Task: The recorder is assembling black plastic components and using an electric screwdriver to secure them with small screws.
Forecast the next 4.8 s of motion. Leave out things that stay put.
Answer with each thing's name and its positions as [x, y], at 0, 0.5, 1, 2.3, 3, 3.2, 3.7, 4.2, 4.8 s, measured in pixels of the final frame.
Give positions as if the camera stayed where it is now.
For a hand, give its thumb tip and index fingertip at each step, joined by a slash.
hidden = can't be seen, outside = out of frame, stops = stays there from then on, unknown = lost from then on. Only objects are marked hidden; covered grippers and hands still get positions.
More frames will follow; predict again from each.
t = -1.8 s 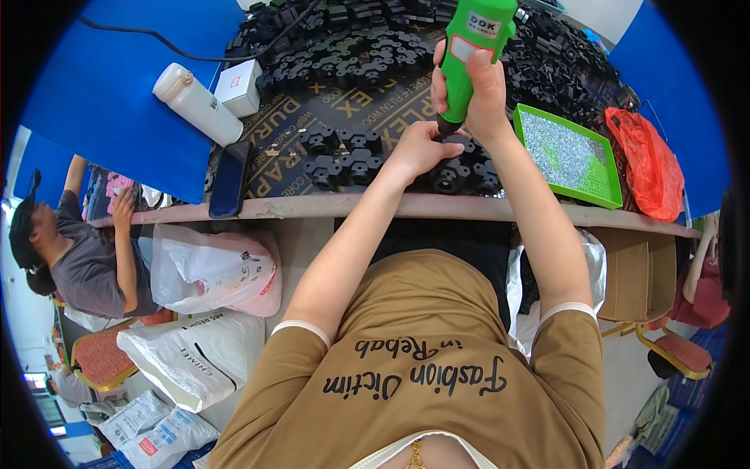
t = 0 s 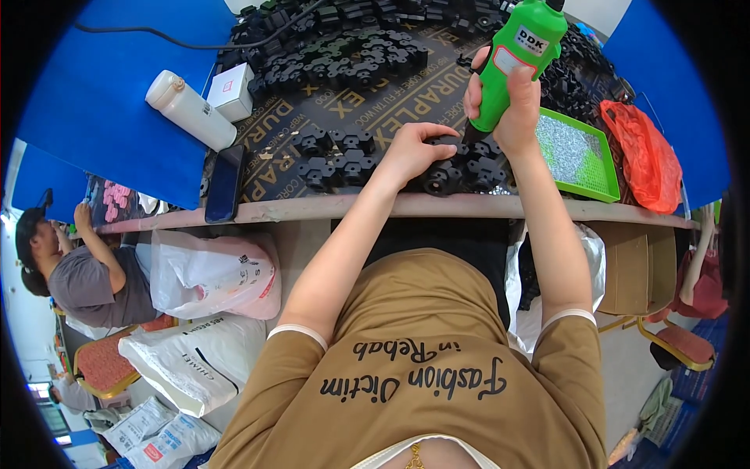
green electric screwdriver: [512, 64] [512, 65] [586, 85] [586, 97] [542, 88] [532, 84] [533, 88] [594, 96] [582, 108]
pair of black plastic components: hidden [441, 163] [440, 161] [403, 158] stops
right hand: [527, 65]/[472, 63] [525, 68]/[472, 59] [612, 92]/[544, 58] [599, 115]/[536, 70] [549, 99]/[500, 76] [539, 94]/[490, 75] [544, 101]/[488, 84] [614, 116]/[549, 72] [592, 124]/[537, 97]

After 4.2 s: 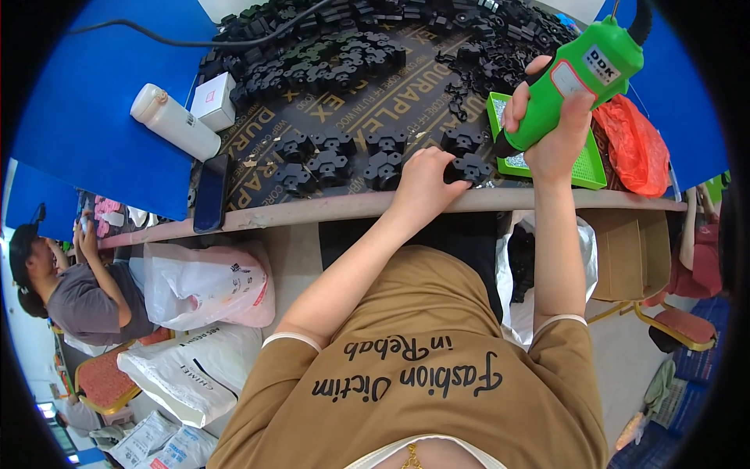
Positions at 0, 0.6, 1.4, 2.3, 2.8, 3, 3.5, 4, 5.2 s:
green electric screwdriver: [571, 82] [564, 98] [544, 75] [502, 38] [491, 43] [492, 44] [502, 50] [526, 35] [539, 60]
left hand: [463, 186]/[452, 163] [464, 186]/[453, 163] [464, 185]/[449, 164] [477, 147]/[460, 124] [473, 144]/[466, 129] [470, 142]/[465, 131] [471, 141]/[464, 139] [470, 142]/[467, 132] [468, 141]/[465, 131]
right hand: [591, 100]/[525, 62] [570, 110]/[515, 88] [520, 83]/[496, 67] [487, 34]/[460, 33] [472, 39]/[449, 42] [473, 39]/[447, 45] [487, 46]/[456, 51] [503, 28]/[472, 24] [527, 54]/[492, 57]

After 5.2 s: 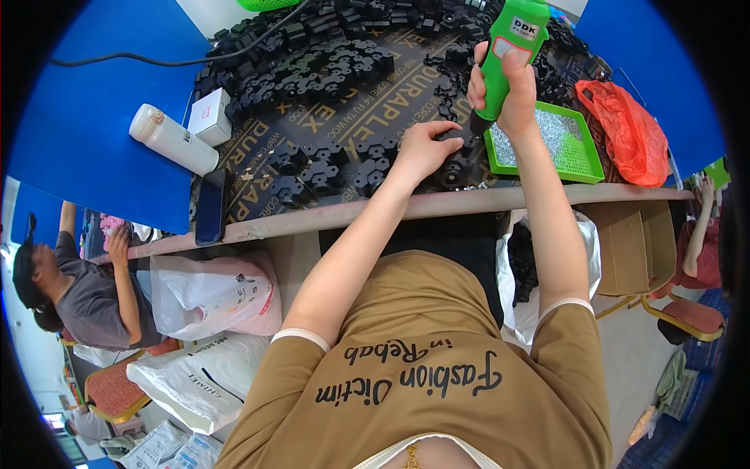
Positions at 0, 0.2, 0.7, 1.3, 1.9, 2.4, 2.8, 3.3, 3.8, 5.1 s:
green electric screwdriver: [510, 55] [517, 58] [412, 10] [279, 57] stops
black plastic component: [450, 138] [450, 137] [458, 132] [458, 163] [444, 204] hidden hidden hidden hidden hidden
black plastic component: [451, 171] [451, 171] [451, 171] [451, 171] [451, 171] [451, 171] [475, 175] hidden hidden hidden
pair of black plastic components: [374, 164] [374, 164] [374, 164] [374, 164] [374, 164] [374, 164] [378, 159] [397, 155] hidden hidden
left hand: [460, 143]/[457, 133] [459, 144]/[456, 133] [468, 141]/[464, 123] [431, 135]/[445, 137] [427, 185]/[442, 178] [383, 205]/[369, 184] [414, 183]/[408, 143] [401, 179]/[416, 161] [559, 266]/[570, 247] [346, 185]/[327, 163]
right hand: [507, 50]/[474, 57] [510, 50]/[478, 55] [394, 17]/[392, 7] [478, 188]/[483, 141] [453, 237]/[461, 174] [536, 239]/[543, 200] [485, 195]/[478, 160] [575, 225]/[578, 198] [617, 215]/[617, 203] [575, 247]/[585, 208]

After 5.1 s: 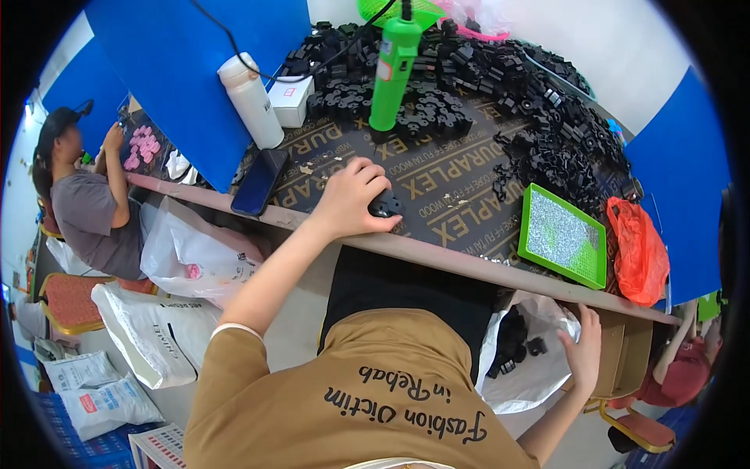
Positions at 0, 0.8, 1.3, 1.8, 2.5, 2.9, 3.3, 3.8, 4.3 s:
bunch of four black plastic components: [375, 199] [521, 333] hidden hidden hidden hidden hidden hidden hidden
left hand: [394, 217]/[388, 191] [510, 357]/[520, 341] [425, 131]/[419, 110] [455, 162]/[456, 132] [366, 173]/[389, 144] [420, 165]/[405, 130] [436, 216]/[435, 184] [421, 224]/[414, 185] [414, 244]/[415, 200]
right hand: [562, 336]/[581, 306] [588, 289]/[592, 279] [452, 110]/[457, 99] [454, 129]/[452, 126] [509, 200]/[504, 182] [491, 227]/[492, 196] [443, 171]/[448, 164] [515, 129]/[509, 131] [508, 203]/[504, 186]

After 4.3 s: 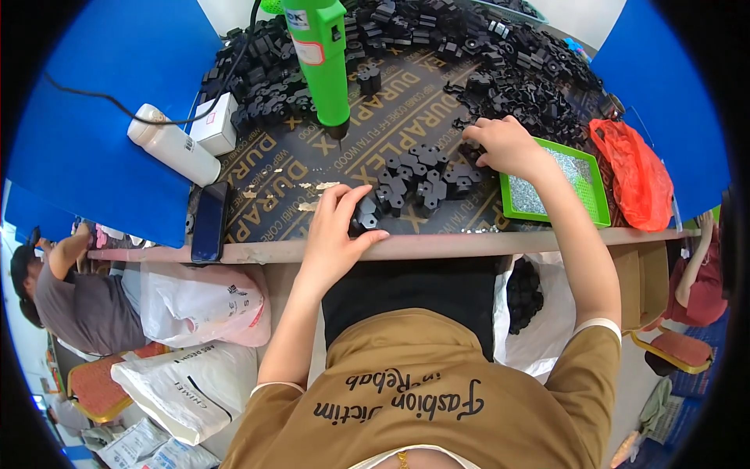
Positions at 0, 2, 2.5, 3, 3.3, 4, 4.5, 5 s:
black plastic component: [366, 213] [344, 209] [411, 239] [427, 217] [427, 215] [415, 217] stops
black plastic component: [429, 159] [429, 159] [431, 155] [423, 169] [425, 185] [413, 190] stops
black plastic component: [404, 169] [404, 169] [404, 169] [404, 169] [404, 169] [371, 190] [377, 192] [377, 192]
black plastic component: [391, 191] [391, 191] [391, 191] [391, 191] [391, 191] [376, 219] stops
black plastic component: [431, 191] [466, 216] stops
left hand: [384, 237]/[370, 189] [340, 219]/[327, 185] [402, 253]/[408, 215] [417, 233]/[417, 203] [412, 231]/[412, 208] [387, 234]/[370, 207] [330, 175]/[324, 164] [377, 73]/[371, 58]
right hand: [480, 158]/[470, 139] [479, 198]/[471, 169] [440, 149]/[416, 138] [433, 174]/[424, 149] [432, 176]/[428, 161] [380, 187]/[365, 177] [427, 142]/[415, 129] [455, 138]/[446, 130]

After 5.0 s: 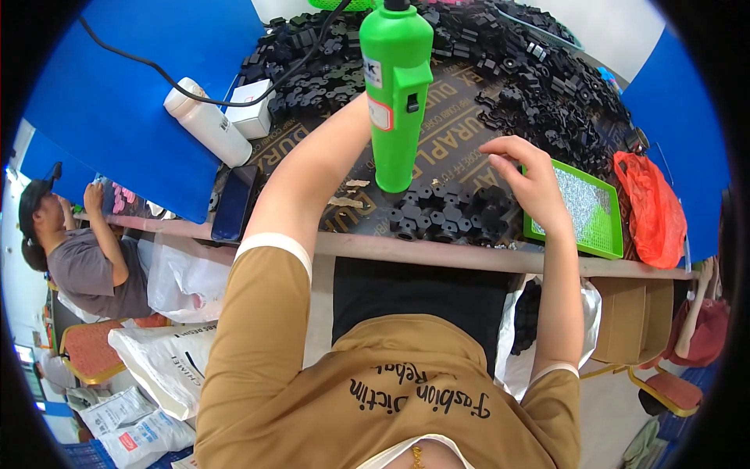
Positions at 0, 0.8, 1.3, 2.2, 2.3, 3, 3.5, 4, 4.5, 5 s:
black plastic component: hidden [350, 195] [367, 209] [375, 211] [376, 211] [401, 213] [401, 213] [401, 213] [401, 213] hidden
black plastic component: hidden [393, 104] [503, 106] [371, 182] [377, 184] [396, 187] [400, 185] [393, 188] [393, 188] hidden
left hand: [435, 85]/[432, 69] [374, 198]/[359, 186] [378, 234]/[376, 197] [385, 230]/[375, 199] [384, 230]/[374, 200] [399, 192]/[398, 171] [403, 182]/[405, 165] [419, 172]/[432, 173] [422, 176]/[432, 129] [550, 213]/[548, 212]
right hand: [502, 161]/[495, 152] [399, 115]/[389, 93] [501, 116]/[510, 94] [384, 176]/[374, 169] [392, 174]/[378, 169] [463, 243]/[454, 227] [443, 237]/[431, 223] [462, 274]/[456, 263] [512, 269]/[511, 259] [563, 229]/[563, 219]

